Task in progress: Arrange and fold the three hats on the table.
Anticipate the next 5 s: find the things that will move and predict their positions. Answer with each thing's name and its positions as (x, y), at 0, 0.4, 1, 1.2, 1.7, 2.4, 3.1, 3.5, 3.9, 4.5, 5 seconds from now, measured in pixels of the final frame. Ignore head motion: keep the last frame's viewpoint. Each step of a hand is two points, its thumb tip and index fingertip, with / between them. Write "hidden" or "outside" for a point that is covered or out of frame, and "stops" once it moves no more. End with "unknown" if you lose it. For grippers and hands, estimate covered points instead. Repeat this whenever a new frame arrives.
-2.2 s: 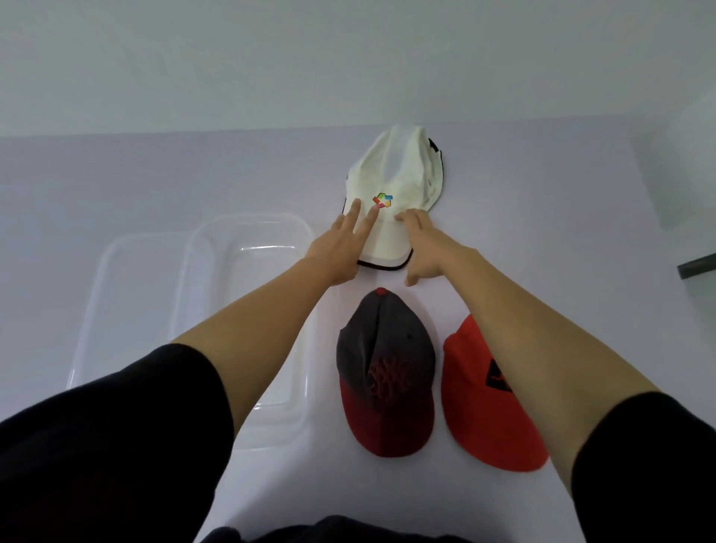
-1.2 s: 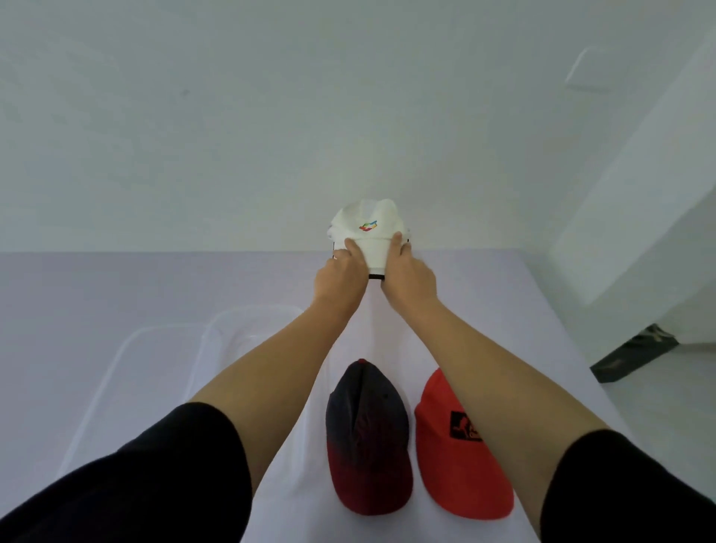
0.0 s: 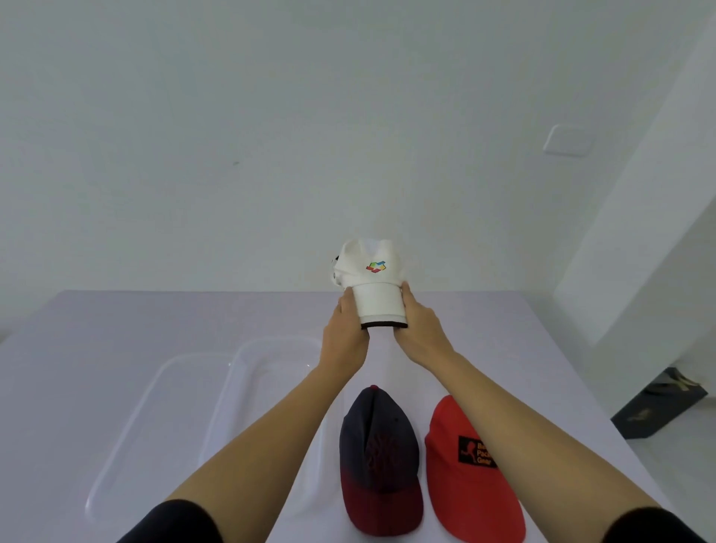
white cap with colorful star logo: (374, 280) (382, 287) (387, 333) (385, 342) (366, 350) (386, 341) (390, 333) (377, 336) stops
left hand: (356, 321)/(361, 286) (375, 293)/(375, 278) (349, 374)/(352, 320) (343, 319)/(333, 293) (368, 302)/(366, 321) (364, 294)/(363, 307) (373, 331)/(357, 320) (359, 311)/(356, 303) (358, 304)/(356, 301) (375, 298)/(372, 280) (385, 296)/(370, 304)
right hand: (397, 320)/(404, 276) (383, 315)/(403, 284) (402, 376)/(404, 324) (404, 390)/(396, 338) (402, 394)/(385, 340) (415, 323)/(391, 324) (408, 345)/(389, 340) (403, 342)/(383, 339) (401, 351)/(386, 343) (398, 344)/(386, 336) (387, 345)/(384, 336)

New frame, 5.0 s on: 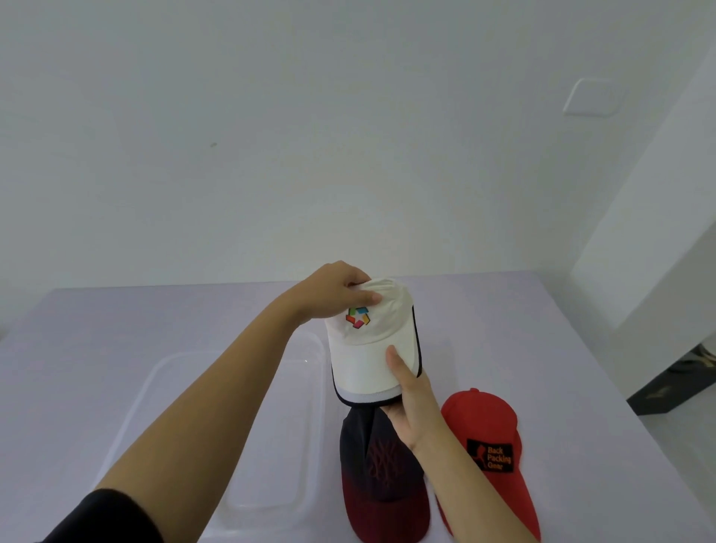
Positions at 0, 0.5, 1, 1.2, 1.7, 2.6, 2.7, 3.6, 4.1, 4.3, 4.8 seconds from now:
white cap with colorful star logo: (374, 340) (385, 313) (382, 335) (383, 346) (385, 349) (384, 348) (384, 346) (381, 349) stops
left hand: (380, 295)/(364, 304) (382, 252)/(369, 242) (376, 345)/(375, 349) (372, 351)/(364, 363) (366, 344)/(354, 333) (374, 319)/(374, 322) (375, 318)/(379, 321) (370, 320)/(363, 328) (362, 330)/(354, 322) (366, 330)/(360, 322) (362, 323)/(360, 319)
right hand: (384, 349)/(382, 336) (397, 325)/(398, 322) (402, 343)/(398, 355) (398, 353)/(415, 361) (391, 356)/(416, 347) (392, 321)/(391, 323) (392, 319)/(386, 320) (391, 320)/(394, 330) (397, 331)/(401, 319) stops

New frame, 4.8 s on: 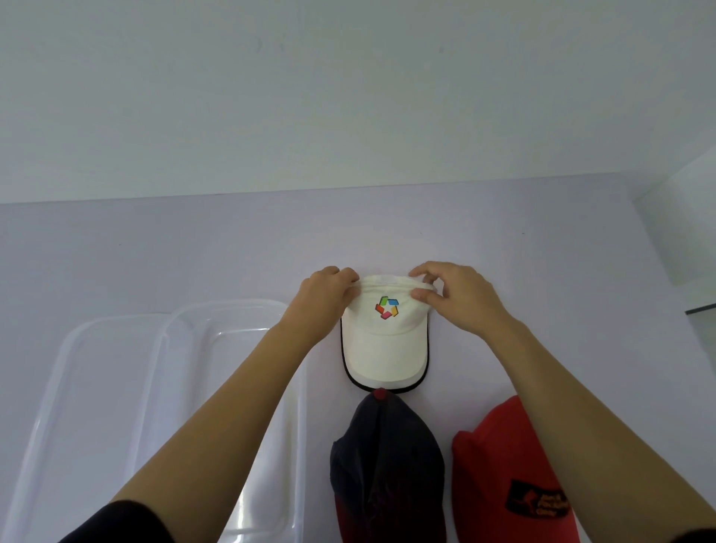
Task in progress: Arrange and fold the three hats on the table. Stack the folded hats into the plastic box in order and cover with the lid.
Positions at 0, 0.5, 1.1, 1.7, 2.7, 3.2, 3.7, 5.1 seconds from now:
red cap with black patch: (509, 479) (509, 479) (509, 479) (509, 479) outside outside outside (541, 498)
dark gray cap with maroon brim: (387, 470) (387, 470) (387, 470) (387, 470) (387, 470) (387, 470) (387, 470) (389, 519)
left hand: (358, 283)/(357, 271) (372, 287)/(375, 280) (378, 297)/(376, 265) (482, 446)/(460, 416) (515, 451)/(486, 436) (536, 455)/(520, 443) (522, 436)/(533, 476) (374, 461)/(351, 450)
right hand: (414, 288)/(410, 272) (399, 287)/(392, 284) (414, 281)/(414, 256) (626, 421)/(605, 407) (559, 464)/(541, 439) (570, 460)/(539, 438) (615, 417)/(617, 470) (391, 502)/(393, 427)

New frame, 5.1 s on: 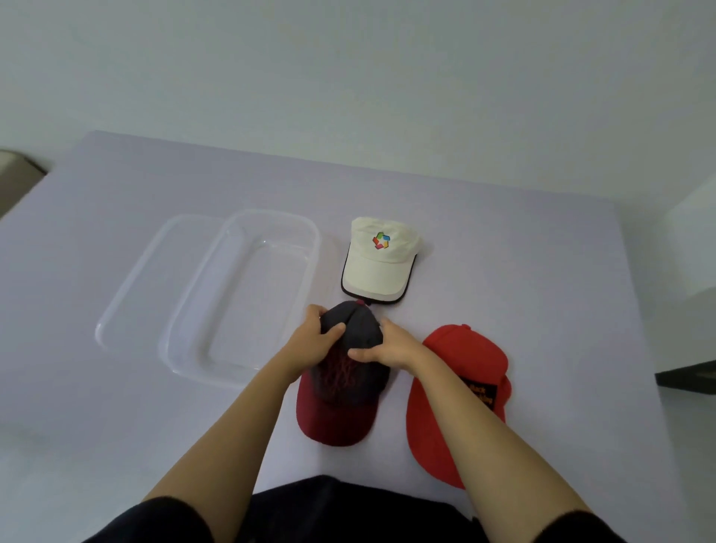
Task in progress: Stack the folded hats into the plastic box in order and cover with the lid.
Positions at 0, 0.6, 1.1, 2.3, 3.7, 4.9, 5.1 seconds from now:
red cap with black patch: (462, 392) (462, 392) (462, 392) (462, 392) (462, 392) (404, 412) (356, 402)
dark gray cap with maroon brim: (343, 374) (304, 374) (175, 339) (214, 307) (248, 313) stops
left hand: (343, 324)/(330, 319) (306, 306)/(320, 315) (190, 235)/(229, 252) (241, 274)/(249, 275) (432, 334)/(420, 323) (401, 368)/(406, 363) (343, 359)/(357, 347)
right hand: (347, 354)/(366, 324) (325, 322)/(322, 316) (226, 276)/(235, 270) (279, 318)/(306, 307) (477, 379)/(517, 351) (430, 386)/(436, 363) (377, 372)/(385, 346)

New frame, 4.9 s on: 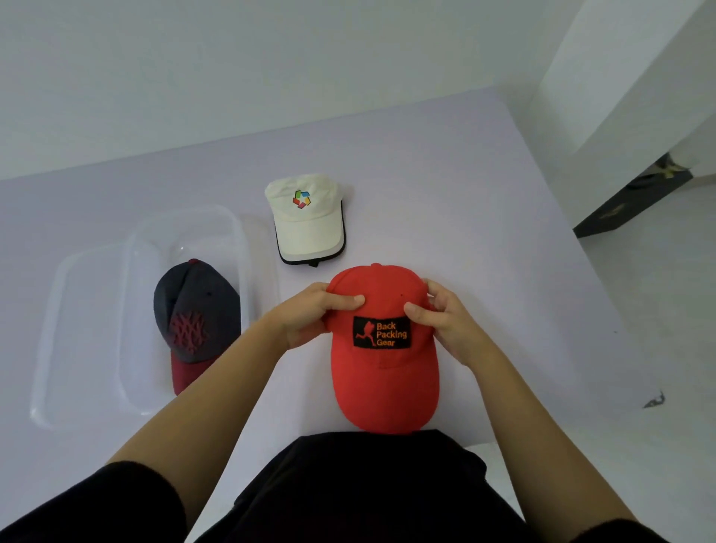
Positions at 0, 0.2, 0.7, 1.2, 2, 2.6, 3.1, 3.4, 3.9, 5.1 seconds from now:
red cap with black patch: (383, 345) (334, 354) (87, 301) (8, 221) (109, 232) (194, 271) (153, 261) stops
dark gray cap with maroon brim: (196, 321) (196, 321) (196, 321) (173, 340) (156, 348) (163, 342) (180, 335) (189, 335) (195, 335) (207, 338)
left hand: (363, 307)/(368, 302) (305, 322)/(315, 306) (61, 281)/(76, 258) (1, 209)/(1, 182) (107, 226)/(110, 216) (162, 261)/(180, 268) (149, 297)/(153, 298) (144, 298)/(149, 300) (148, 296)/(152, 301) (296, 201)/(286, 199)
right hand: (395, 311)/(394, 290) (341, 320)/(341, 293) (224, 249)/(216, 230) (168, 354)/(217, 273) (159, 380)/(183, 295) (157, 363)/(193, 278) (174, 315)/(206, 276) (194, 299)/(218, 287) (207, 284)/(219, 279) (295, 233)/(335, 231)

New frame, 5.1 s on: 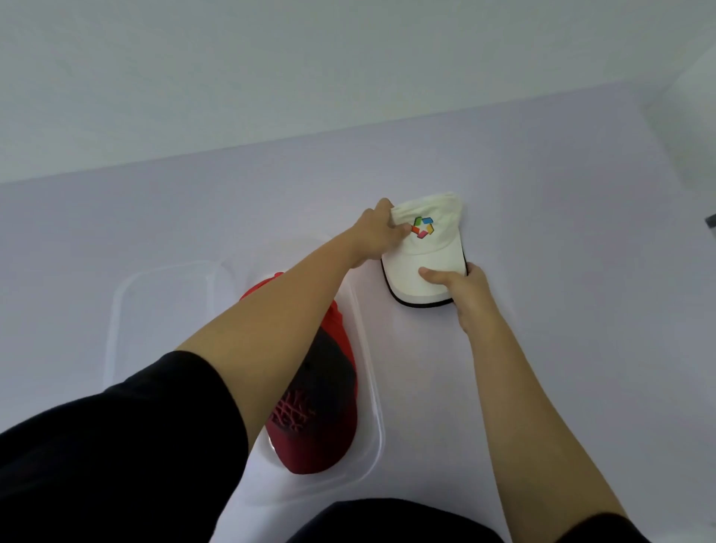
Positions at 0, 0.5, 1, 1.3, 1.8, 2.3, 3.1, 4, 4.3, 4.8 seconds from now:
white cap with colorful star logo: (424, 249) (432, 252) (330, 222) (232, 210) (186, 190) (198, 210) (261, 265) (270, 268) (272, 270) (265, 266)
red cap with black patch: (331, 319) (331, 319) (331, 319) (331, 319) (331, 319) (245, 317) (276, 303) stops
dark gray cap with maroon brim: (314, 401) (314, 401) (314, 401) (314, 401) (314, 401) (287, 399) stops
left hand: (410, 227)/(395, 224) (416, 215)/(400, 211) (284, 200)/(301, 166) (173, 201)/(189, 162) (135, 188)/(138, 155) (170, 211)/(138, 204) (247, 283)/(236, 278) (243, 264)/(234, 263) (234, 261)/(228, 276) (249, 303)/(244, 291)
right hand: (415, 270)/(441, 259) (439, 288)/(462, 253) (341, 273)/(376, 217) (293, 263)/(339, 223) (261, 362)/(300, 270) (253, 401)/(270, 308) (311, 268)/(307, 233) (288, 260)/(298, 250) (295, 253)/(301, 244) (286, 298)/(309, 284)

